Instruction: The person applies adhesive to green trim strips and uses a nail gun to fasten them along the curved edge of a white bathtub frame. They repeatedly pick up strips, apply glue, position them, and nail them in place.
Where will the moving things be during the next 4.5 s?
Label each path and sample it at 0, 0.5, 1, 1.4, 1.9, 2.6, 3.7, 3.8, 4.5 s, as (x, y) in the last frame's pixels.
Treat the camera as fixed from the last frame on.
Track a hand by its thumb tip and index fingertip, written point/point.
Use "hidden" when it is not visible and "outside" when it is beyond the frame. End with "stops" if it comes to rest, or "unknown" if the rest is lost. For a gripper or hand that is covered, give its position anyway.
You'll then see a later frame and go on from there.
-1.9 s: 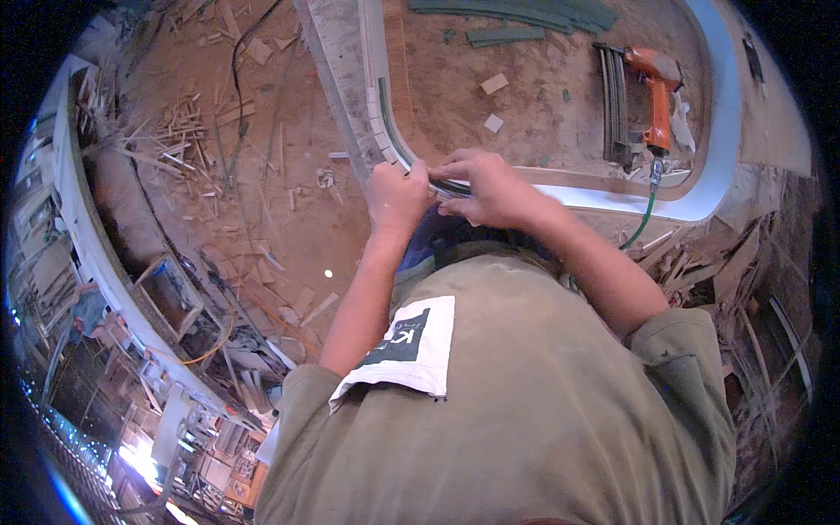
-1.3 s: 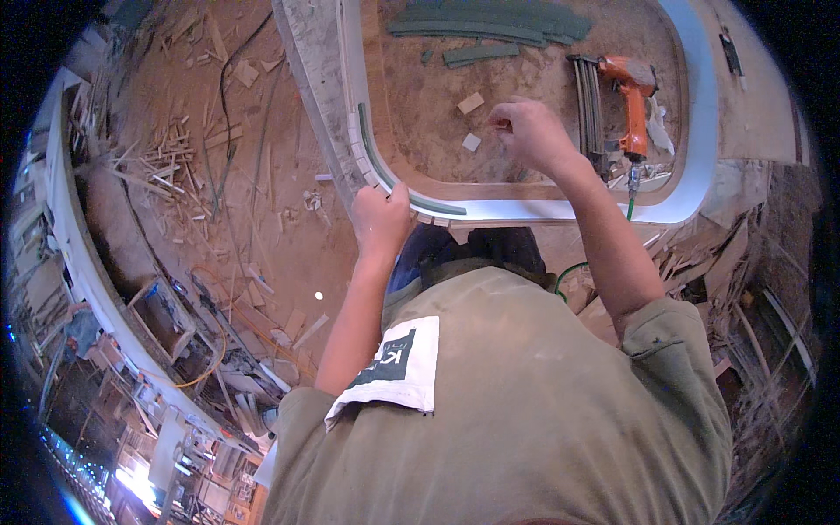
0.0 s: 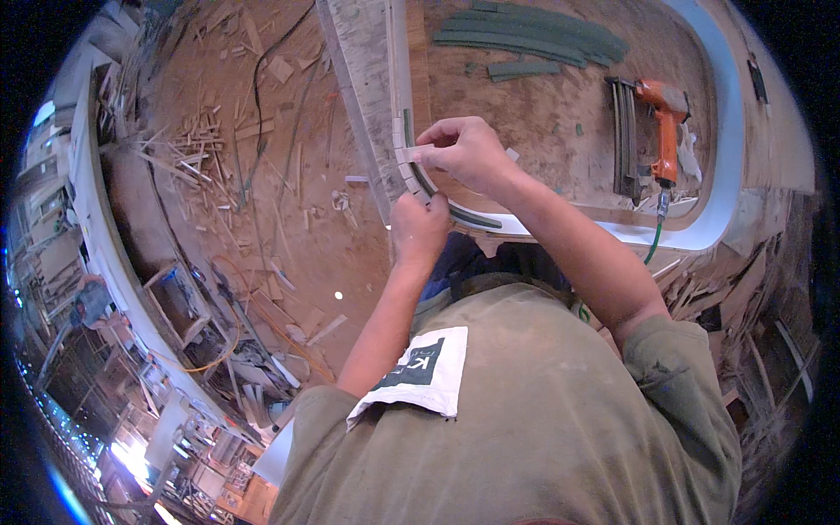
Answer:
small tan wooden block: (416, 154) (415, 153) (411, 154) (412, 153) (423, 159) (414, 150) (520, 135) stops
right hand: (417, 156)/(422, 146) (408, 157)/(418, 150) (410, 159)/(424, 151) (411, 157)/(426, 149) (416, 162)/(423, 156) (420, 152)/(425, 144) (426, 180)/(423, 169) (427, 180)/(423, 169) (433, 171)/(436, 153)

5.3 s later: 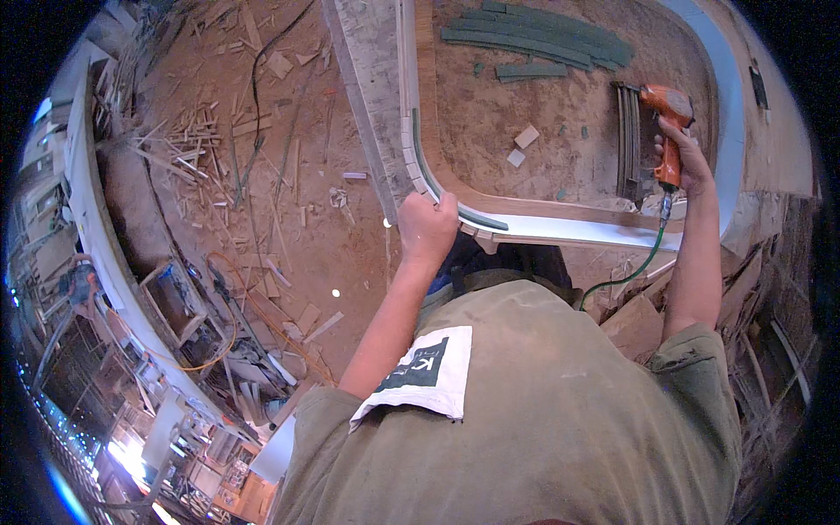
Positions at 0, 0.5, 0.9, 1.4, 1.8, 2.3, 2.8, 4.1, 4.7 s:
orange pneumatic nail gun: (663, 125) (545, 138) (512, 145) (509, 142) (509, 132) (558, 123) (655, 115) stops
left hand: (445, 194)/(440, 214) (444, 194)/(442, 210) (444, 194)/(443, 204) (444, 195)/(442, 206) (445, 194)/(443, 207) (443, 195)/(439, 212) (442, 195)/(439, 211) (444, 196)/(441, 213) (449, 205)/(468, 222)
right hand: (661, 121)/(658, 123) (539, 135)/(552, 153) (500, 142)/(500, 149) (496, 139)/(489, 154) (495, 128)/(499, 141) (554, 113)/(562, 132) (653, 100)/(651, 110) (467, 219)/(464, 209) (469, 219)/(465, 212)

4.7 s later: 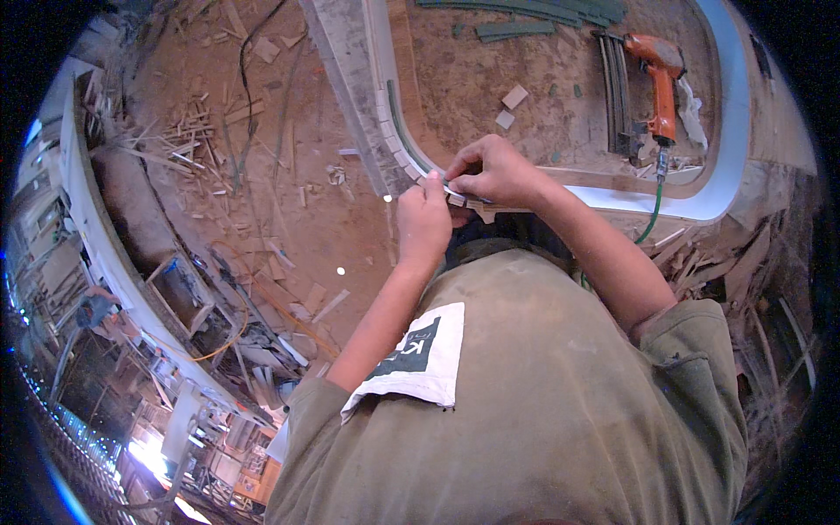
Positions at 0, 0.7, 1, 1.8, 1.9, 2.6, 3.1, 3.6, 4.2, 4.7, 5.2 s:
small tan wooden block: (514, 96) (514, 96) (514, 96) (422, 161) (424, 158) (433, 158) (432, 157) (431, 148) (421, 162) (470, 115) (470, 115)
left hand: (436, 172)/(458, 190) (437, 169)/(455, 189) (438, 170)/(459, 191) (440, 170)/(453, 191) (442, 169)/(455, 191) (445, 167)/(454, 186) (453, 167)/(458, 185) (450, 164)/(457, 181) stops
right hand: (458, 186)/(454, 180) (458, 188)/(455, 184) (528, 99)/(515, 80) (436, 162)/(435, 145) (433, 160)/(436, 146) (433, 172)/(440, 161) (435, 170)/(444, 161) (435, 161)/(436, 152) (428, 161)/(434, 150) (477, 169)/(473, 158) (457, 173)/(451, 161)

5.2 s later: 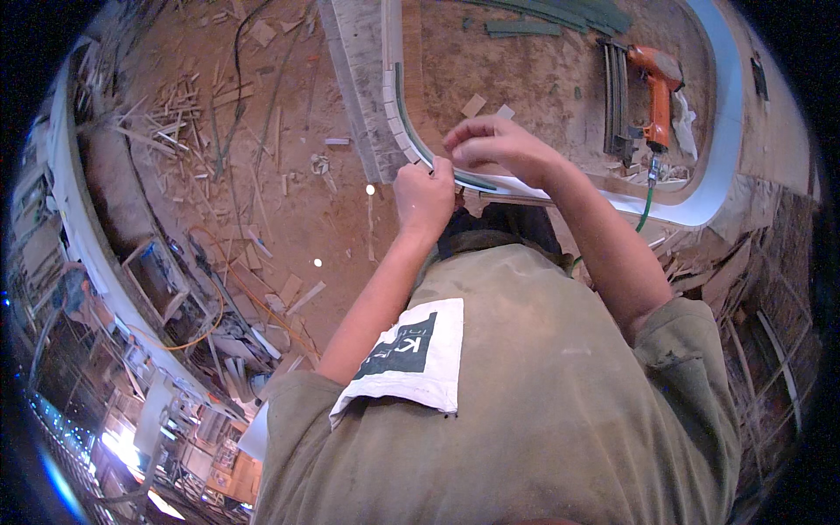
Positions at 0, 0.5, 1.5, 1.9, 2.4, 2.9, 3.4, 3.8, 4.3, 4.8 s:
small tan wooden block: (474, 105) (474, 105) hidden hidden (420, 148) (421, 130) (410, 134) (403, 123) (453, 92) (492, 107)
right hand: (455, 161)/(448, 150) (416, 160)/(423, 142) (443, 133)/(443, 114) (482, 103)/(469, 89) (433, 148)/(431, 138) (425, 136)/(426, 129) (416, 131)/(421, 123) (414, 123)/(417, 116) (444, 92)/(450, 77) (390, 147)/(409, 122)

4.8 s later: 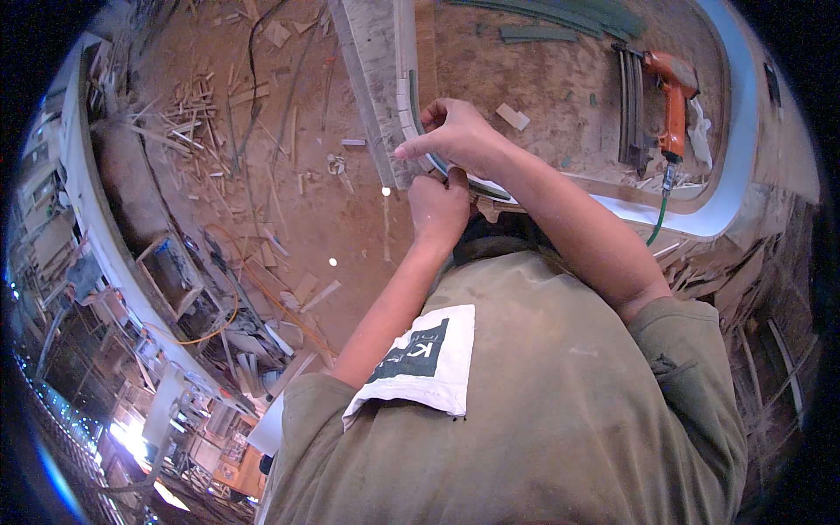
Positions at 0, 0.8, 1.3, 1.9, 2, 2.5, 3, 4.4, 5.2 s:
orange pneumatic nail gun: (668, 94) (668, 94) (668, 94) (680, 97) (684, 94) (516, 104) (507, 110) (504, 105) (511, 94)
right hand: (405, 153)/(424, 128) (429, 136)/(446, 109) (610, 85)/(623, 79) (674, 91)/(672, 94) (678, 90)/(675, 95) (509, 113)/(528, 123) (501, 122)/(521, 129) (495, 112)/(514, 120) (504, 94)/(517, 106)

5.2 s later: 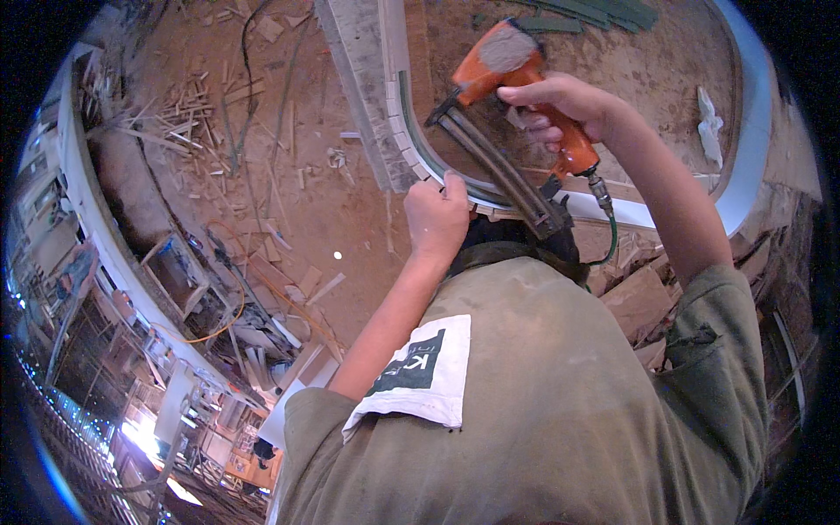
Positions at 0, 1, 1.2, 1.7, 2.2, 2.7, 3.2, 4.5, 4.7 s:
orange pneumatic nail gun: (512, 92) (669, 85) stops
small tan wooden block: (507, 112) (507, 112) (507, 112) (507, 112) (507, 112) (505, 110) (468, 152) (499, 63) (499, 63)
left hand: (453, 171)/(461, 193) (450, 171)/(452, 191) (451, 170)/(453, 190) (462, 182)/(470, 205) (456, 176)/(461, 195) (458, 179)/(466, 204) (459, 182)/(465, 201) stops
right hand: (503, 92)/(519, 104) (485, 216)/(478, 187) (485, 207)/(477, 188) (485, 204)/(480, 190) (484, 205)/(478, 189) (507, 118)/(512, 98) (474, 155)/(474, 141) (671, 87)/(690, 85) (674, 75)/(675, 79)

